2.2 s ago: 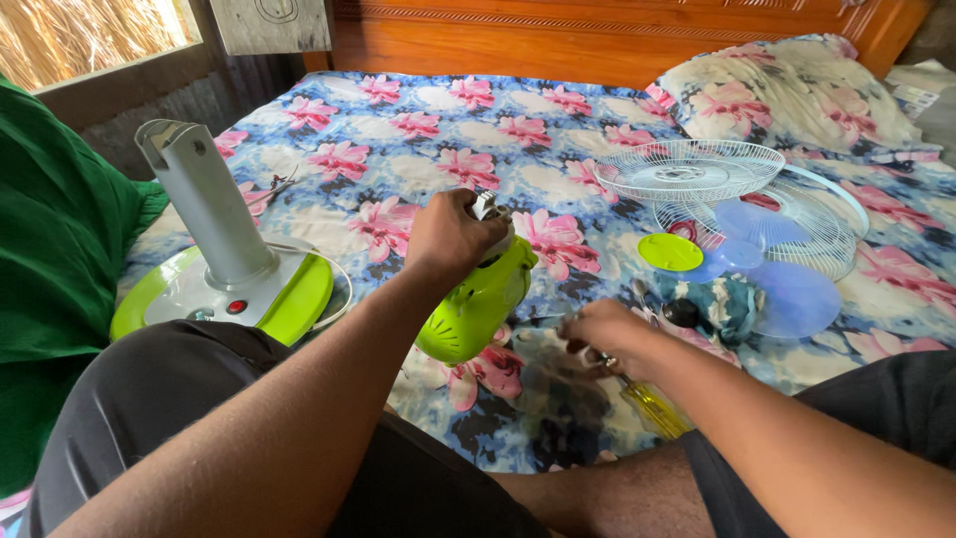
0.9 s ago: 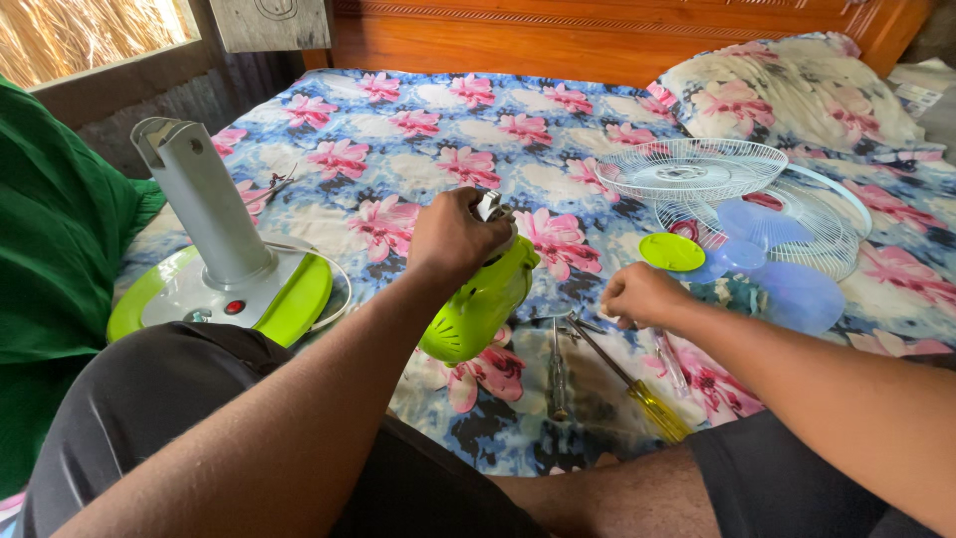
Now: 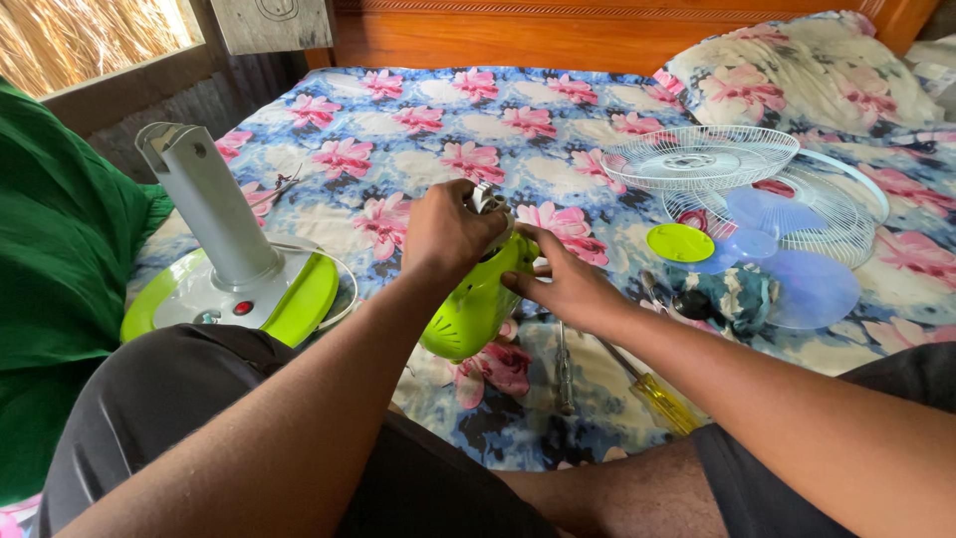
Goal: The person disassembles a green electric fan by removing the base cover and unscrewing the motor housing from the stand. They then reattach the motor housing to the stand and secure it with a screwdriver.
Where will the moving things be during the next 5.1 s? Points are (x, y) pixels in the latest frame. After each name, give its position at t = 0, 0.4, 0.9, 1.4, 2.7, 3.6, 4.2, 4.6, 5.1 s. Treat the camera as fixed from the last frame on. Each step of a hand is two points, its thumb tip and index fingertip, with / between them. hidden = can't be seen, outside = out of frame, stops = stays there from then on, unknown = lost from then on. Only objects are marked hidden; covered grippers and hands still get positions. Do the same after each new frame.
left hand: (502, 216)/(478, 216) (500, 216)/(478, 215) (496, 218)/(473, 218) (501, 217)/(478, 215) (480, 213)/(465, 219) (497, 259)/(463, 207) (513, 280)/(488, 214) (519, 290)/(501, 212) (517, 291)/(501, 213)
right hand: (505, 280)/(521, 227) (504, 282)/(522, 226) (503, 283)/(523, 229) (504, 285)/(526, 231) (528, 288)/(543, 228) (536, 266)/(534, 263) (550, 272)/(552, 244) (557, 270)/(548, 264) (565, 264)/(554, 260)

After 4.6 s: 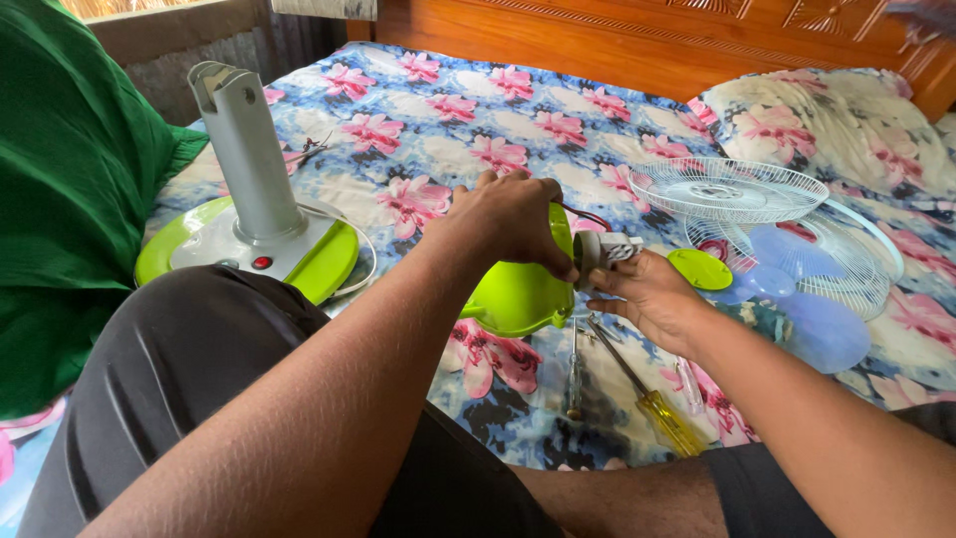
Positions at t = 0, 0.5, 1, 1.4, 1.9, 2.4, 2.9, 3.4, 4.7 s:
green fan motor housing with grey neck: (521, 278) (522, 279) (521, 278) (521, 278) (519, 279) (519, 278) (515, 275) (510, 267) (537, 295)
left hand: (566, 286)/(556, 206) (564, 287)/(556, 207) (563, 285)/(548, 173) (559, 285)/(548, 174) (560, 286)/(548, 176) (560, 286)/(545, 180) (554, 282)/(539, 189) (549, 244)/(515, 209) (582, 242)/(554, 226)
right hand: (597, 274)/(588, 267) (606, 269)/(595, 264) (608, 264)/(597, 261) (606, 264)/(595, 260) (604, 264)/(596, 263) (603, 265)/(596, 264) (596, 276)/(585, 260) (572, 279)/(565, 260) (570, 301)/(571, 226)

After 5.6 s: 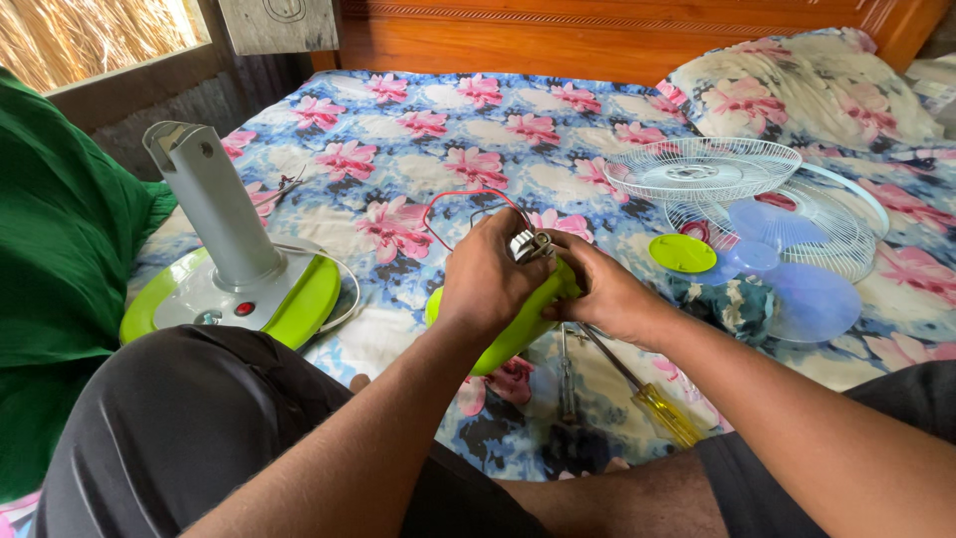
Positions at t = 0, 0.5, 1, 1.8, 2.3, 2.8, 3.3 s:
left hand: (546, 259)/(522, 237) (530, 244)/(504, 220) (529, 247)/(504, 224) (532, 250)/(511, 230) (532, 255)/(513, 233) (535, 253)/(515, 232) (540, 251)/(513, 229)
right hand: (544, 317)/(535, 236) (638, 264)/(630, 246) (612, 331)/(614, 323) (555, 255)/(549, 246) (551, 257)/(547, 249) (553, 251)/(550, 246) (553, 248)/(547, 246)

